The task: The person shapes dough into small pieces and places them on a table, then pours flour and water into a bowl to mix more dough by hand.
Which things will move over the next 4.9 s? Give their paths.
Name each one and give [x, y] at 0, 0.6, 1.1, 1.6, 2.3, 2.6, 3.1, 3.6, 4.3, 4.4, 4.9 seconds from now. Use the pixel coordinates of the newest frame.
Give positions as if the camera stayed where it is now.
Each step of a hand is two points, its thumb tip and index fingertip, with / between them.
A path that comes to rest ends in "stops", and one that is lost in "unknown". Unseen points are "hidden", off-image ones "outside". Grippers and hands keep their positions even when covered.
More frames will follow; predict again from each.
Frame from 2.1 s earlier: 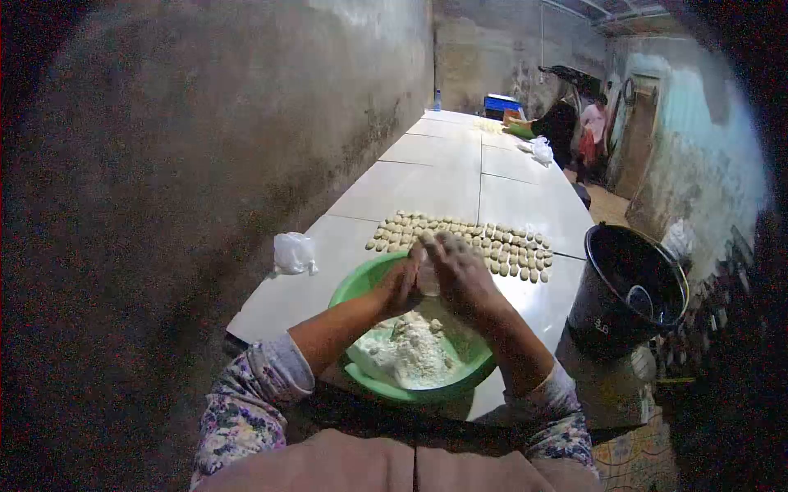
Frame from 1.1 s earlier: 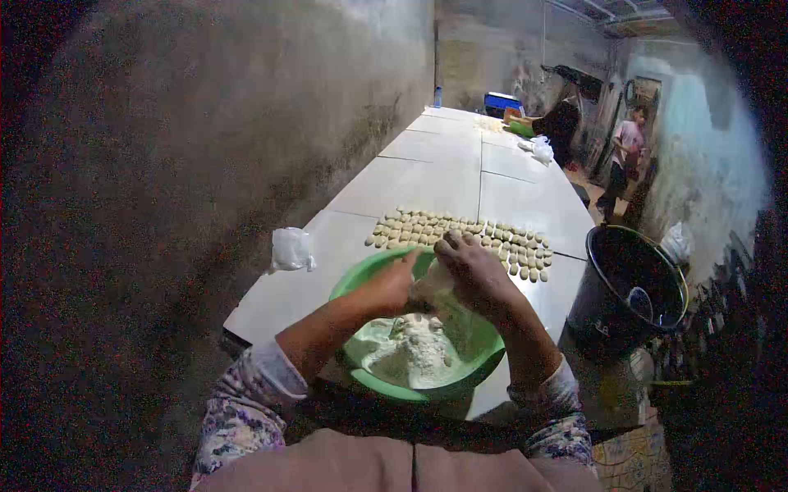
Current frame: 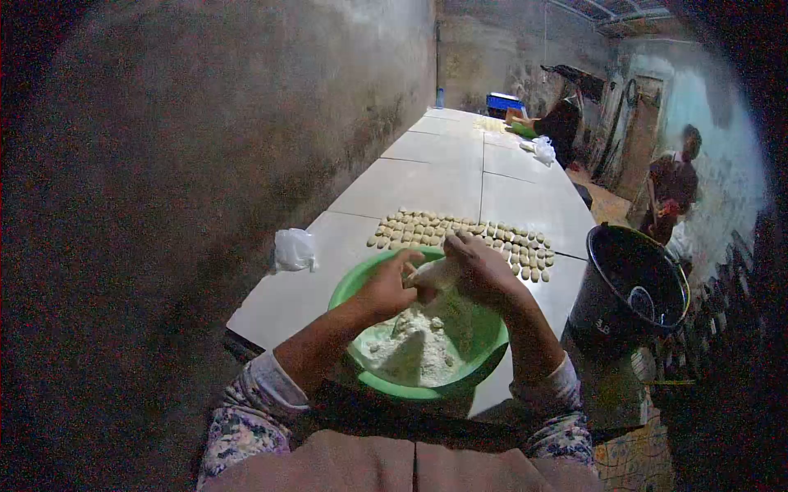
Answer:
clear plastic bag of white powder: [435, 274] [444, 270] [428, 273] [368, 234] [309, 267] [294, 260] stops
clear plastic measuring cup: [640, 304] [640, 304] [640, 304] [640, 304] [640, 304] [640, 304] [633, 287] [626, 273] [625, 257] stops
left hand: [431, 288]/[419, 260] [421, 260]/[421, 239] [417, 235]/[420, 231] [341, 168]/[338, 165] [292, 243]/[293, 239] [344, 246]/[342, 241] [390, 325]/[393, 314] [367, 331]/[367, 323] stops
right hand: [456, 268]/[454, 251] [461, 269]/[450, 263] [452, 260]/[446, 261] [465, 270]/[465, 258] [479, 278]/[483, 258] [492, 305]/[500, 283] [647, 266]/[642, 264] [642, 240]/[637, 243] [637, 233]/[636, 231] stops

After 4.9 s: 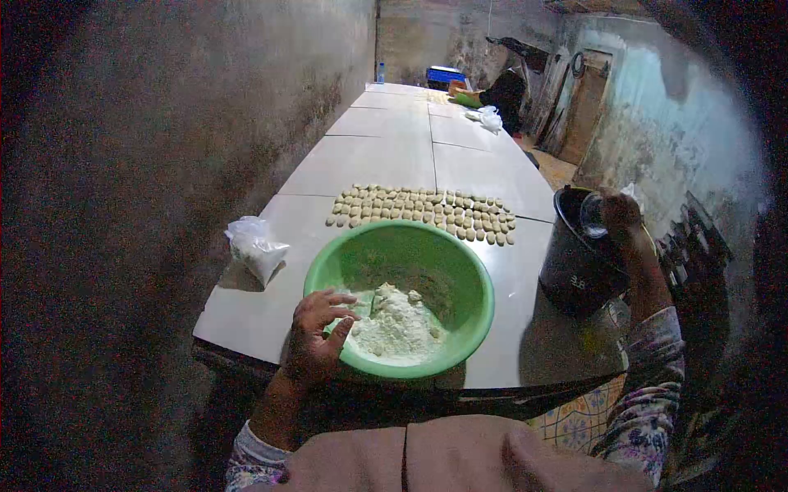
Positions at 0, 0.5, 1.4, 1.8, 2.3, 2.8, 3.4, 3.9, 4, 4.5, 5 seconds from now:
green plastic mixing bowl: [399, 299] [399, 299] [399, 299] [399, 299] [399, 299] [403, 306] [397, 314] [399, 317] [400, 317] [394, 315] [399, 323]
clear plastic measuring cup: [595, 215] [587, 190] [444, 216] [604, 184] [588, 239] stops
left hand: [353, 316]/[353, 311] [336, 334]/[354, 316] [333, 330]/[353, 318] [337, 332]/[354, 319] [322, 233]/[330, 225] [343, 248]/[350, 229] [344, 255]/[357, 233] stops
right hand: [609, 195]/[605, 191] [606, 175]/[605, 167] [447, 242]/[436, 222] [620, 179]/[620, 166] [487, 231]/[488, 215] [387, 334]/[382, 331] [429, 354]/[401, 325] [374, 328]/[357, 319] [392, 349]/[376, 342] [412, 337]/[404, 335] [393, 369]/[372, 357]

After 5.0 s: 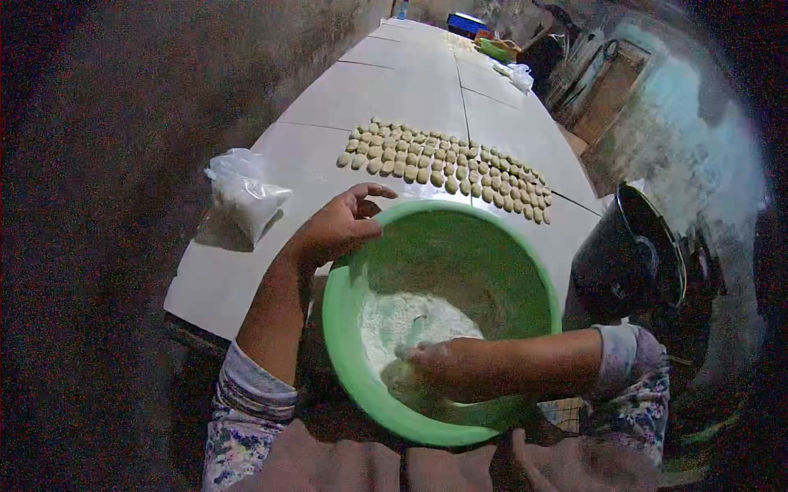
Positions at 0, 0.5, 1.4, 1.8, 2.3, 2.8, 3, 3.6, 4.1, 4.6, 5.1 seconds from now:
green plastic mixing bowl: [442, 322] [449, 310] [449, 310] [451, 308] [453, 309] stops
clear plastic measuring cup: [646, 256] [646, 256] [646, 256] [646, 256] [646, 256] [646, 256] [646, 256] [657, 231] [666, 219] [580, 258] [567, 244]
right hand: [428, 379]/[401, 359] [487, 351]/[451, 341] [456, 331]/[438, 305] [448, 330]/[429, 317] [455, 300]/[466, 290] [643, 204]/[649, 184] [663, 228]/[670, 217] [679, 224]/[679, 215] [687, 217]/[684, 204] [611, 261]/[612, 228] [591, 285]/[587, 247]

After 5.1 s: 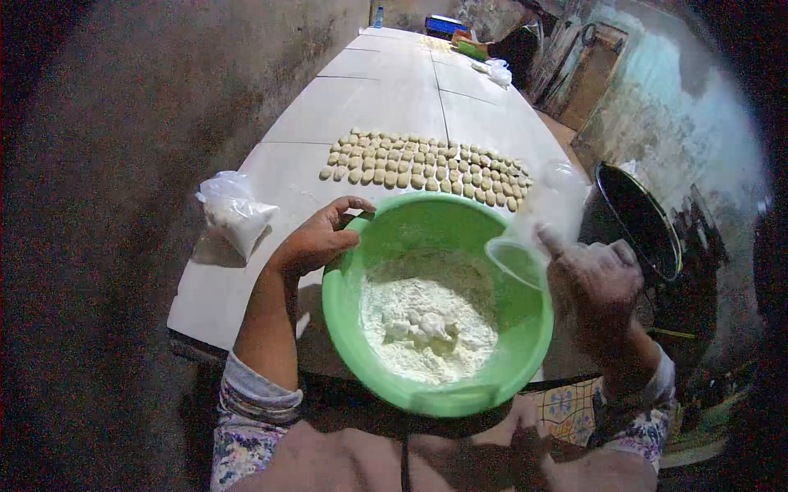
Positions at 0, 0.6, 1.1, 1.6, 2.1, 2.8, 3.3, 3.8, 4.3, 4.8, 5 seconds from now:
green plastic mixing bowl: [437, 304] [437, 304] [435, 302] [433, 300] [436, 296] [434, 304] [434, 306] [431, 310] [428, 316] [427, 329] [426, 329]
clear plastic measuring cup: [538, 228] [622, 193] [620, 227] stops
right hand: [563, 264]/[550, 226] [617, 212]/[616, 182] [464, 321]/[439, 293] [455, 309]/[441, 294] [490, 305]/[473, 297] [458, 284]/[447, 281] [430, 266]/[421, 252] [436, 380]/[417, 372] [442, 315]/[424, 299] [401, 376]/[390, 367] [406, 347]/[391, 330]

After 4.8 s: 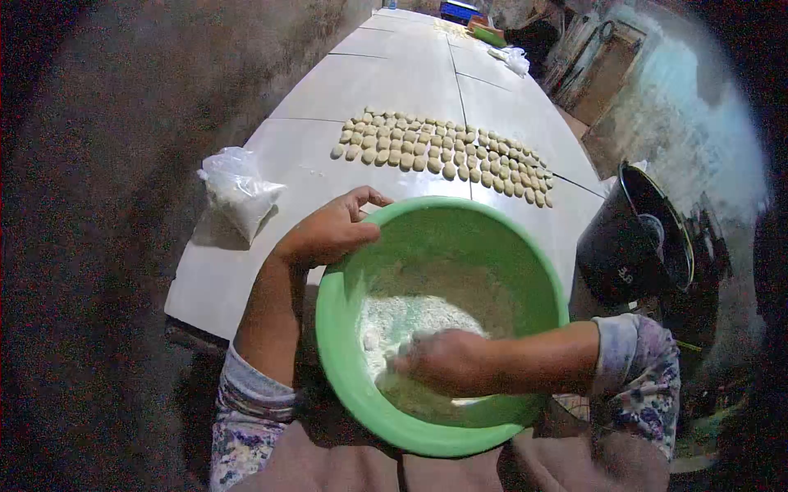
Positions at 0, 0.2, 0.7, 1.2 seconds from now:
right hand: [411, 374]/[400, 363] [418, 344]/[403, 324] [436, 404]/[425, 394] [437, 363]/[426, 336]

